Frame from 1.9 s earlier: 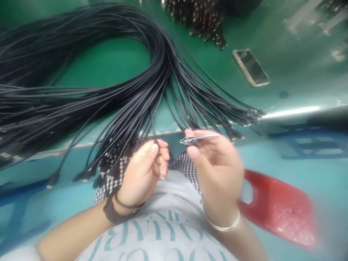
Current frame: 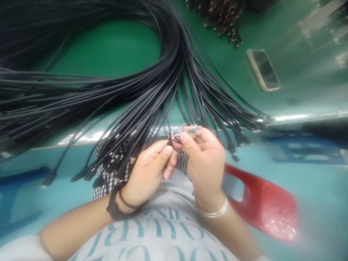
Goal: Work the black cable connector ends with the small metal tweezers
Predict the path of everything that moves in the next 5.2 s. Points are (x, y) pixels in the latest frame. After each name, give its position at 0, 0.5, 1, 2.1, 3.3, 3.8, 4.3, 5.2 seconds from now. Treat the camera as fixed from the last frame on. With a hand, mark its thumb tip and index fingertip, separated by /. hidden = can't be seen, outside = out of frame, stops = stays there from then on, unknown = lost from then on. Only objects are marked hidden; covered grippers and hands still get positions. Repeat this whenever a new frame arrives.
small metal tweezers: (187, 133) (188, 133) (195, 133) (188, 133) (221, 106) (190, 155) (180, 153) (198, 147)
bunch of black connector cables: (170, 136) (170, 136) (168, 135) (169, 135) (146, 117) (140, 113) (158, 149) (158, 138)
left hand: (172, 146)/(175, 160) (173, 146)/(180, 152) (169, 142)/(174, 146) (180, 147)/(170, 150) (159, 152)/(154, 141) (150, 158)/(165, 136) (150, 163)/(153, 154) (177, 149)/(173, 145)
right hand: (181, 133)/(184, 131) (183, 131)/(185, 131) (192, 131)/(194, 129) (179, 136)/(184, 134) (216, 111)/(215, 110) (183, 163)/(184, 161) (187, 153)/(173, 147) (203, 146)/(192, 143)

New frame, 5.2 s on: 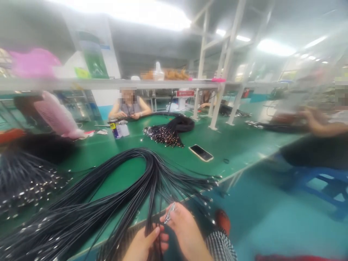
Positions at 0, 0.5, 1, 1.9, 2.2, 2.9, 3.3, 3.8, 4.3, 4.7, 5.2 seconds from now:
small metal tweezers: (170, 213) (160, 220) (165, 187) (177, 217) (177, 217) (176, 217) (177, 216) (174, 214) stops
left hand: (163, 222)/(165, 225) (162, 226)/(164, 223) (168, 226)/(165, 225) (170, 227)/(167, 230) (172, 226)/(167, 229) (171, 228)/(166, 231) (172, 228)/(168, 230) (169, 227)/(166, 229) (167, 226)/(167, 231) stops
right hand: (170, 211)/(167, 213) (162, 211)/(163, 211) (165, 183)/(164, 186) (174, 222)/(177, 213) (174, 218)/(178, 213) (171, 219)/(175, 215) (174, 213)/(177, 213) (172, 218)/(175, 211) (170, 214)/(173, 212) (170, 215)/(172, 213) (172, 213)/(174, 213)

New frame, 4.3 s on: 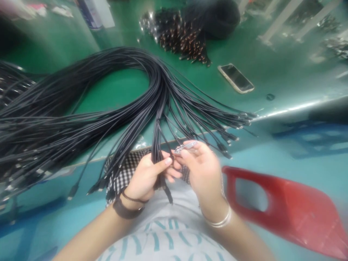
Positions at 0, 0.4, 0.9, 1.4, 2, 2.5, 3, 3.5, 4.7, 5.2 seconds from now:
small metal tweezers: (185, 147) (184, 147) (186, 147) (211, 146) (176, 145) (176, 146) (178, 145) (173, 149) (178, 145) (176, 146)
left hand: (175, 158)/(174, 161) (176, 158)/(175, 161) (176, 158)/(176, 162) (166, 159)/(169, 155) (167, 157)/(168, 157) (169, 158)/(168, 154) (169, 157)/(168, 156) (161, 156)/(164, 158) (167, 157)/(164, 162) (167, 156)/(169, 157)
right hand: (181, 148)/(185, 145) (181, 149)/(184, 146) (184, 146)/(186, 147) (203, 151)/(205, 146) (174, 146)/(176, 143) (174, 145)/(177, 143) (173, 143)/(177, 144) (168, 155)/(171, 146) (173, 150)/(178, 140) (172, 146)/(176, 143)

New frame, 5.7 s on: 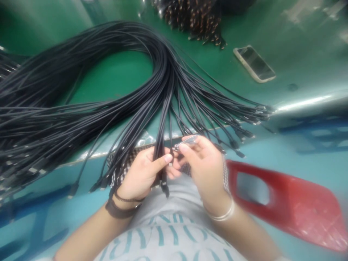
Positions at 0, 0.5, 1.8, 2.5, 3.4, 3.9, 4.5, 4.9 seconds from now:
small metal tweezers: (185, 143) (186, 142) (202, 160) (208, 159) (190, 161) (189, 170) (185, 176) (188, 167)
bunch of black connector cables: (159, 147) (160, 147) (160, 160) (149, 159) (151, 152) (151, 160) (152, 160) (154, 158)
left hand: (175, 155)/(176, 157) (176, 155)/(177, 156) (173, 176)/(175, 174) (182, 178)/(170, 175) (177, 171)/(166, 173) (171, 176)/(172, 194) (169, 177)/(171, 199) (173, 178)/(175, 197)
right hand: (180, 142)/(182, 141) (180, 142)/(184, 142) (196, 168)/(198, 155) (199, 162)/(198, 151) (184, 161)/(190, 161) (181, 179)/(190, 164) (176, 180)/(181, 169) (177, 172)/(185, 163)

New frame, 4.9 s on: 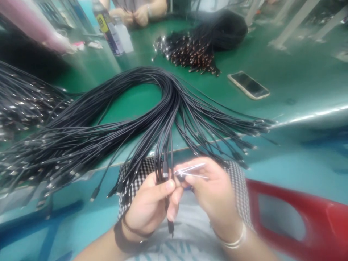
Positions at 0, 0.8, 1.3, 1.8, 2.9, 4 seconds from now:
small metal tweezers: (189, 170) (197, 172) (202, 166) (197, 168) (195, 171) (201, 166)
bunch of black connector cables: (162, 163) (166, 163) (166, 165) (166, 165) (171, 166) (173, 173)
left hand: (177, 180)/(179, 198) (182, 179)/(182, 191) (183, 184)/(180, 194) (186, 180)/(186, 185) (189, 181)/(189, 183) (188, 191)/(187, 191)
right hand: (181, 175)/(186, 167) (191, 179)/(197, 167) (196, 170)/(203, 161) (194, 168)/(196, 166) (190, 177)/(193, 170) (197, 174)/(198, 163)

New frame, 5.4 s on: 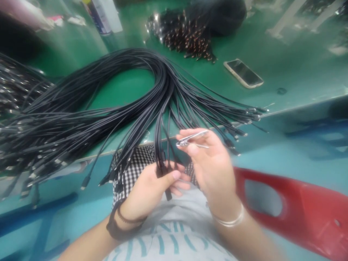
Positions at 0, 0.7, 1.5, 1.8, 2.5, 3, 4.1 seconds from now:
small metal tweezers: (191, 139) (192, 151) (195, 152) (195, 152) (198, 150) (202, 155) (233, 134)
bunch of black connector cables: (162, 158) (161, 156) (163, 157) (164, 157) (165, 157) (165, 156) (171, 157)
left hand: (182, 170)/(183, 169) (182, 169)/(186, 173) (182, 169)/(188, 170) (183, 169)/(188, 171) (186, 170)/(191, 171) (194, 168)/(185, 171) (190, 173)/(194, 164)
right hand: (185, 144)/(189, 134) (187, 154)/(190, 148) (190, 153)/(193, 149) (189, 154)/(193, 148) (193, 148)/(196, 148) (194, 157)/(201, 155) (222, 141)/(226, 135)

